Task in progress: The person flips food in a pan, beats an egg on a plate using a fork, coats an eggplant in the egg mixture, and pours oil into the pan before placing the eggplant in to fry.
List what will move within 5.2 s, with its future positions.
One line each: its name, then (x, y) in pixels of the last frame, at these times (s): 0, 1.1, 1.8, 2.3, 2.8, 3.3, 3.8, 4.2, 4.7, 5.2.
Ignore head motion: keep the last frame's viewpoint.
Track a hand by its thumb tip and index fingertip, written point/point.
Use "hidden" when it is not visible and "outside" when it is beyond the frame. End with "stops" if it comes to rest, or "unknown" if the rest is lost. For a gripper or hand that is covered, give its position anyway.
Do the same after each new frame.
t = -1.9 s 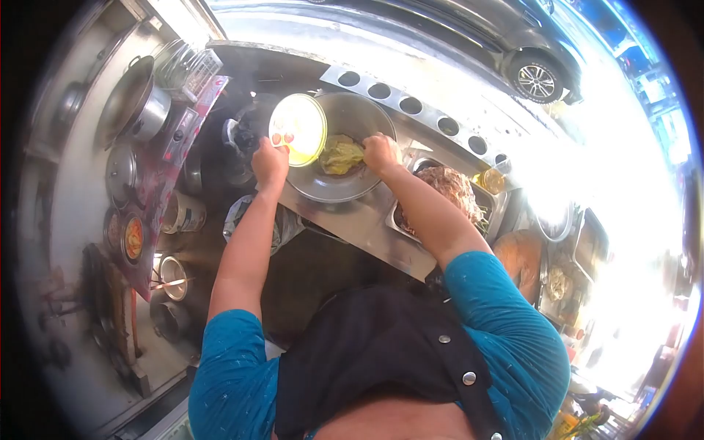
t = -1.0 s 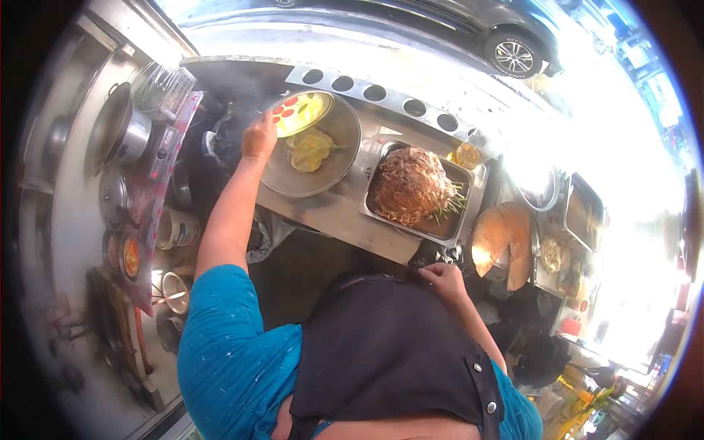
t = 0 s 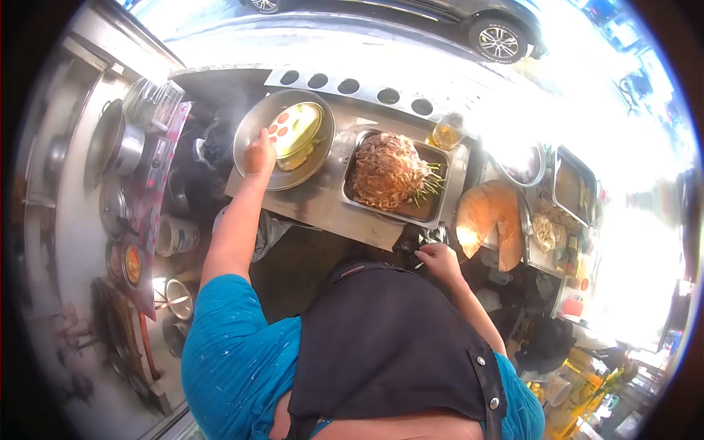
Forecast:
plate with cherry pattern: (294, 130) (276, 119) (293, 126) (282, 115) (423, 171) (483, 222) (492, 223) stops
rectangular metal eggplant tray: (574, 186) (574, 186) (574, 186) (574, 186) (574, 186) (574, 186) (574, 188) (574, 183) (524, 148) (521, 155)
left hand: (272, 138)/(266, 135) (251, 127)/(246, 124) (271, 134)/(265, 130) (273, 136)/(270, 140) (412, 205)/(409, 205) (477, 239)/(473, 245) (560, 190)/(550, 201) (552, 189)/(549, 199) (493, 155)/(488, 162) (493, 155)/(486, 165)
right hand: (418, 254)/(422, 249) (410, 266)/(426, 233) (406, 264)/(426, 234) (415, 268)/(428, 236) (524, 256)/(524, 241) (553, 252)/(549, 252) (561, 261)/(554, 260) (562, 264)/(556, 263) (574, 222)/(573, 221) (583, 199)/(585, 190)

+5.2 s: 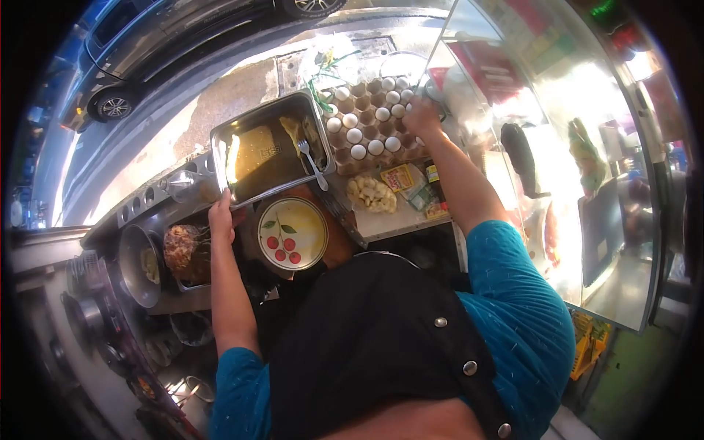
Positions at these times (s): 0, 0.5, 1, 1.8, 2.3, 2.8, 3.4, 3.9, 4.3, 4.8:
white egg: hidden (413, 107) (377, 173) (304, 224) (279, 230) (275, 235) (312, 292) hidden hidden hidden
left hand: (226, 188)/(235, 195) (227, 231)/(247, 232) (260, 262)/(257, 264) (263, 268)/(253, 264) (255, 289)/(252, 293) (184, 319)/(187, 322) (184, 311)/(183, 308) (185, 311)/(181, 311) (185, 313)/(181, 311) (180, 313)/(175, 308)
right hand: (412, 112)/(411, 97) (414, 114)/(414, 98) (382, 163)/(373, 160) (306, 231)/(298, 216) (282, 246)/(273, 229) (274, 235)/(271, 219) (318, 285)/(309, 285) (323, 279)/(328, 279) (244, 310)/(243, 298) (245, 298)/(239, 287)

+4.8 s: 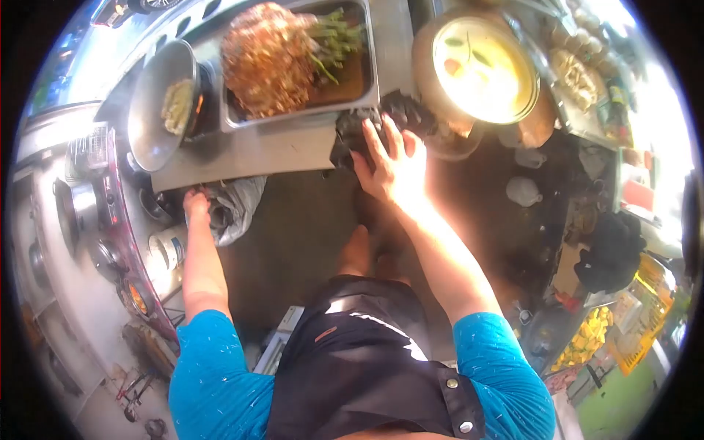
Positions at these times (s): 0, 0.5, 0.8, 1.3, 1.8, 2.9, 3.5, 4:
left hand: (202, 192)/(197, 185) (199, 185)/(199, 185) (199, 185)/(199, 186) (200, 186)/(197, 186) (199, 189)/(193, 184) (192, 187)/(200, 185) (196, 186)/(194, 185) (212, 189)/(210, 189)

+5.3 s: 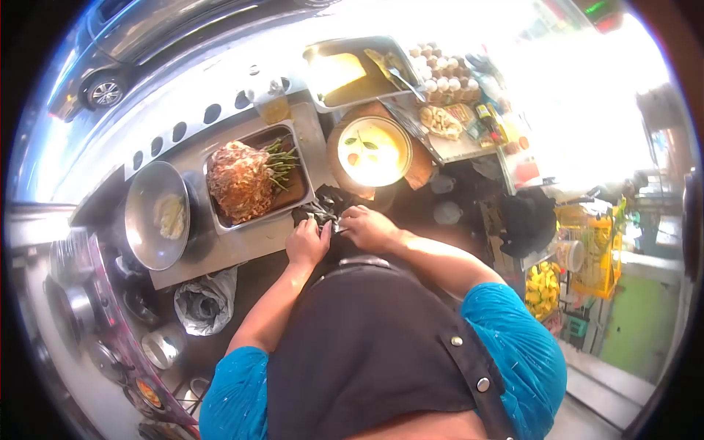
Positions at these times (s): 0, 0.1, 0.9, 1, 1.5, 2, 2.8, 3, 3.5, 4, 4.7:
yellow seasoning packet: hidden hidden (459, 107) (457, 111) (468, 107) (382, 142) (384, 151) (385, 154) (400, 159) (401, 166) (408, 164)
left hand: (329, 225)/(316, 229) (330, 221)/(318, 227) (330, 215)/(327, 217) (330, 217)/(327, 215) stops
right hand: (347, 233)/(342, 224) (370, 222)/(368, 216) (461, 103)/(460, 100) (463, 103)/(466, 100) (471, 106)/(471, 110) (387, 144)/(391, 140) (395, 147)/(388, 137) (393, 151)/(389, 144) (411, 163)/(411, 161) (414, 170)/(415, 167) (414, 169)/(418, 165)

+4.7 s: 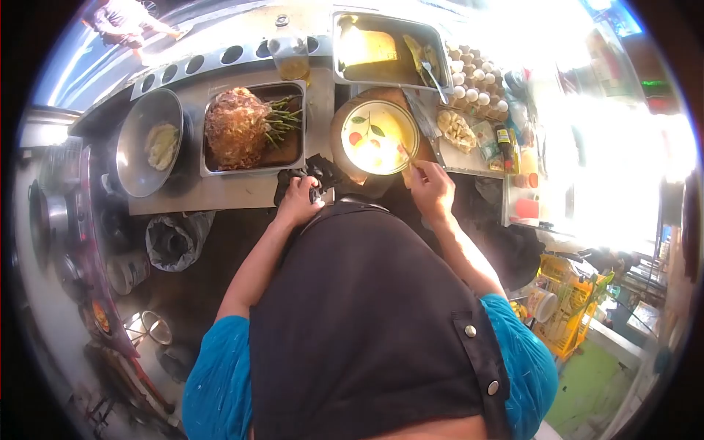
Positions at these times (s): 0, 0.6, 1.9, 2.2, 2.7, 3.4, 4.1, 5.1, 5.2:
metal fork: (435, 81) (435, 81) (435, 81) (435, 81) (445, 73) (405, 145) (404, 145) (415, 154) (412, 159)
left hand: (321, 203)/(313, 182) (312, 214)/(314, 188) (315, 212)/(319, 185) (314, 204)/(315, 189) (318, 183)/(310, 189) (341, 155)/(335, 156) (345, 139)/(340, 138) (349, 145)/(346, 144) (348, 146)/(345, 145)
right hand: (413, 168)/(418, 165) (411, 183)/(413, 179) (366, 191)/(369, 186) (395, 188)/(395, 181) (459, 92)/(460, 85) (430, 146)/(429, 149) (428, 150)/(427, 152) (431, 161)/(429, 167) (429, 163)/(427, 170)

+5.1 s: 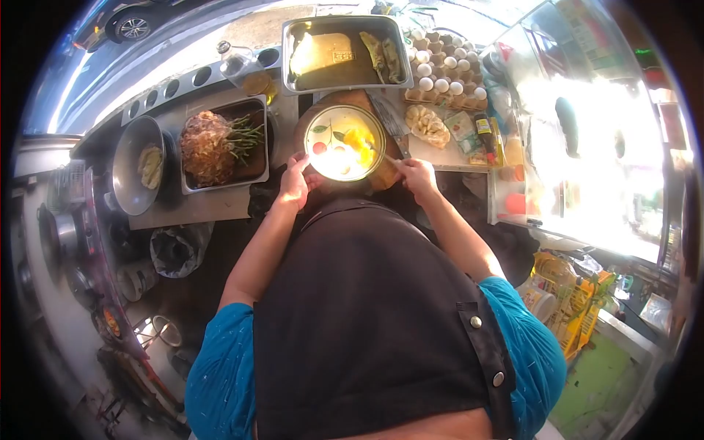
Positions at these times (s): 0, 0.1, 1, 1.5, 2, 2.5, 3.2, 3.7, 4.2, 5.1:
metal fork: (381, 155) (376, 162) (380, 153) (378, 159) (376, 150) (381, 151) (376, 128) (375, 143) (372, 144) (374, 136)
peeled roasted eggplant: (374, 53) (374, 53) (374, 53) (374, 53) (374, 53) (374, 53) (374, 53) (374, 47) (354, 49) (342, 140)
left hand: (306, 154)/(307, 153) (307, 156)/(307, 154) (305, 150)/(305, 149) (304, 147)/(306, 147) (302, 141)/(305, 142) (304, 144)/(305, 142) (325, 115)/(308, 108) (381, 59)/(360, 52) (342, 27)/(331, 34) (321, 164)/(317, 163)
right hand: (396, 162)/(395, 169) (393, 164)/(391, 171) (397, 159)/(395, 167) (388, 167)/(387, 173) (391, 154)/(390, 161) (397, 162)/(397, 166) (396, 134)/(394, 136) (404, 146)/(406, 151) (398, 153)/(392, 147) (393, 149)/(384, 138)

